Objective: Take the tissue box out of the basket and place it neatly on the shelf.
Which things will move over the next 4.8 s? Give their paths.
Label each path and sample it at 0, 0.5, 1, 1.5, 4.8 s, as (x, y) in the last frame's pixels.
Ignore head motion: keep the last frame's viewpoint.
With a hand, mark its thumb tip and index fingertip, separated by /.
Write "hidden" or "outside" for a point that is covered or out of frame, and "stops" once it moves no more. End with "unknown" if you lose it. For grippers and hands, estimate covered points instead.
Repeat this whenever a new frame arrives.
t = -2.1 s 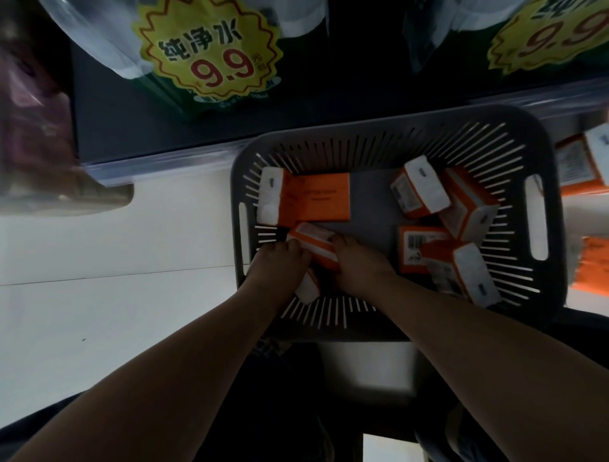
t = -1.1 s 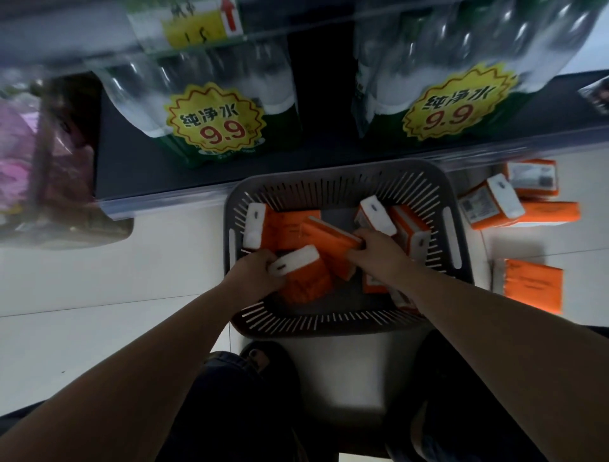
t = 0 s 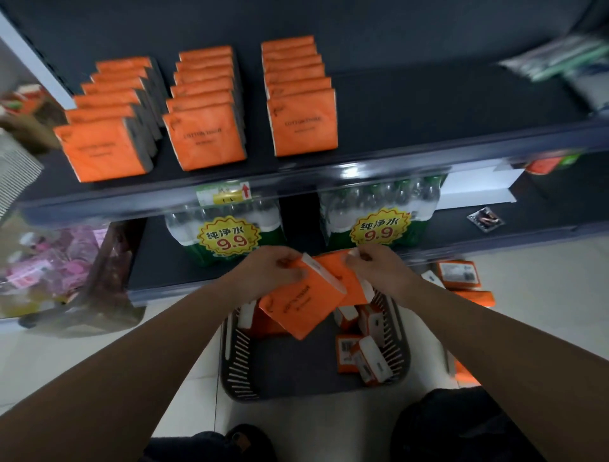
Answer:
orange tissue pack: (303, 297) (325, 265) (351, 207) (392, 116) (369, 63)
orange tissue pack: (346, 274) (370, 260) (396, 209) (438, 103) (365, 30)
left hand: (307, 271)/(307, 257) (347, 226)/(333, 211) (372, 163)/(316, 173) (388, 83)/(371, 85) (351, 41)/(340, 34)
right hand: (342, 254)/(352, 268) (356, 219)/(347, 241) (395, 169)/(376, 187) (440, 73)/(413, 98) (390, 37)/(397, 8)

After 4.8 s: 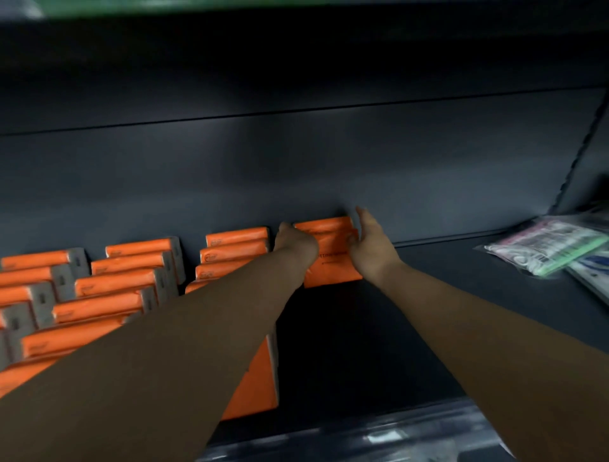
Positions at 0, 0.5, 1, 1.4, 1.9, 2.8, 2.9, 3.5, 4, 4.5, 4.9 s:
left hand: (307, 238)/(295, 227) (302, 246)/(296, 214) (264, 356)/(262, 282) outside/(204, 431) outside outside outside outside outside outside outside
right hand: (351, 235)/(357, 206) (334, 260)/(337, 211) (304, 381)/(309, 292) outside/(258, 440) outside outside outside outside outside outside outside

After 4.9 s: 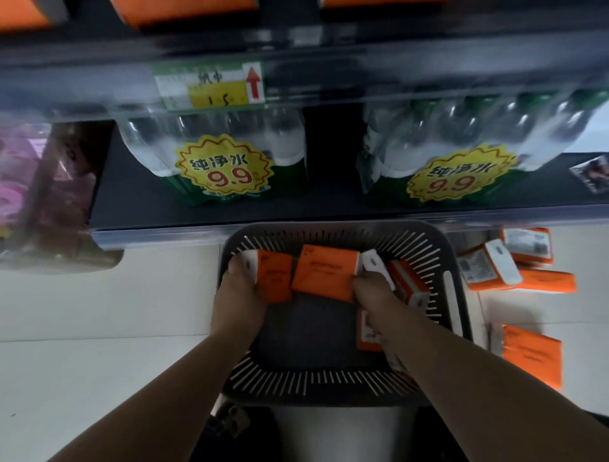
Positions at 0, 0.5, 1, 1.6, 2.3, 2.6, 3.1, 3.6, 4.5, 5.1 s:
orange tissue pack: (268, 275) (268, 261) (298, 224) (450, 104) outside outside outside outside outside outside
orange tissue pack: (326, 272) (332, 264) (367, 248) (534, 172) outside outside outside outside outside outside
left hand: (260, 280)/(248, 261) (257, 275)/(255, 246) (301, 227)/(304, 208) (572, 137)/(499, 70) unknown
right hand: (355, 282)/(348, 286) (365, 273)/(352, 274) (391, 245)/(380, 237) (596, 161)/(568, 142) outside outside outside outside outside outside

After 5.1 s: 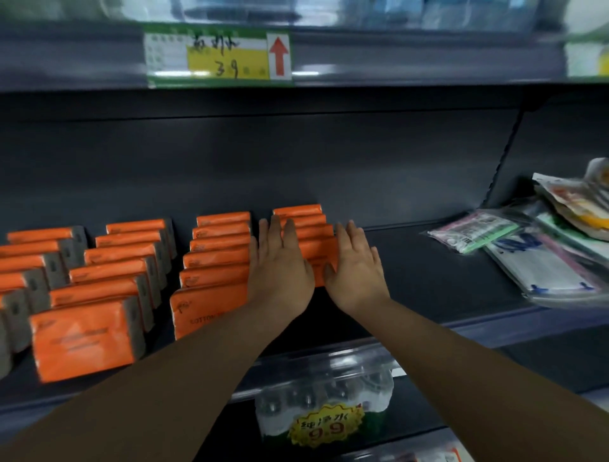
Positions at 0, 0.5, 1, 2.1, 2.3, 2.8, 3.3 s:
left hand: (301, 254)/(285, 212) (272, 315)/(257, 257) (234, 437)/(212, 363) outside outside outside outside
right hand: (328, 261)/(340, 218) (300, 316)/(311, 258) (261, 441)/(267, 361) outside outside outside outside

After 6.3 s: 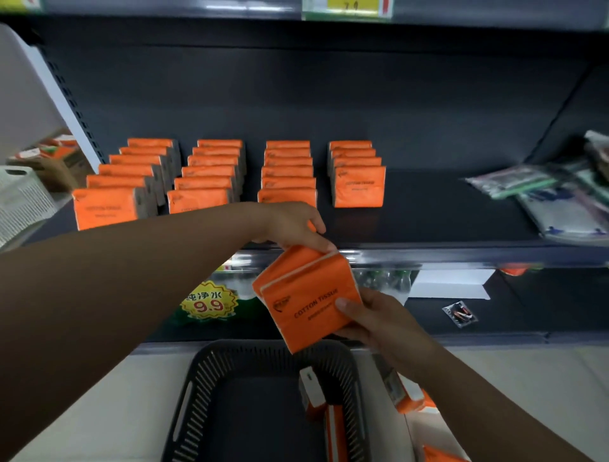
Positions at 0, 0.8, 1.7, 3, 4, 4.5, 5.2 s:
orange tissue pack: (288, 266) (348, 219) (373, 164) (363, 184) stops
orange tissue pack: (312, 303) (350, 256) (374, 191) (366, 212) stops
left hand: (323, 248)/(318, 237) (392, 198)/(379, 208) (373, 186)/(362, 169) (366, 209)/(358, 184) (354, 206)/(348, 162) (358, 202)/(362, 159) (319, 284)/(318, 239)
right hand: (338, 303)/(328, 295) (375, 256)/(362, 246) (389, 193)/(387, 186) (370, 215)/(379, 186) (381, 203)/(410, 172) (379, 199)/(392, 155) (334, 300)/(340, 253)

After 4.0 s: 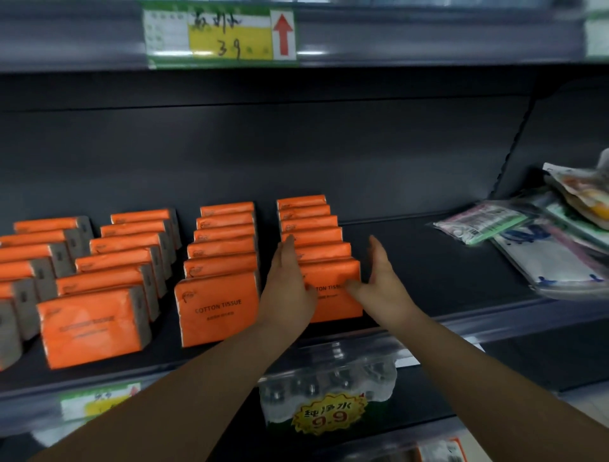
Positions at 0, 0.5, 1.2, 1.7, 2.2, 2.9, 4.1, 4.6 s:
left hand: (308, 286)/(293, 231) (310, 288)/(307, 230) (261, 433)/(256, 356) outside outside outside outside outside
right hand: (342, 278)/(370, 233) (335, 279)/(344, 222) (288, 449)/(291, 368) outside outside outside outside outside

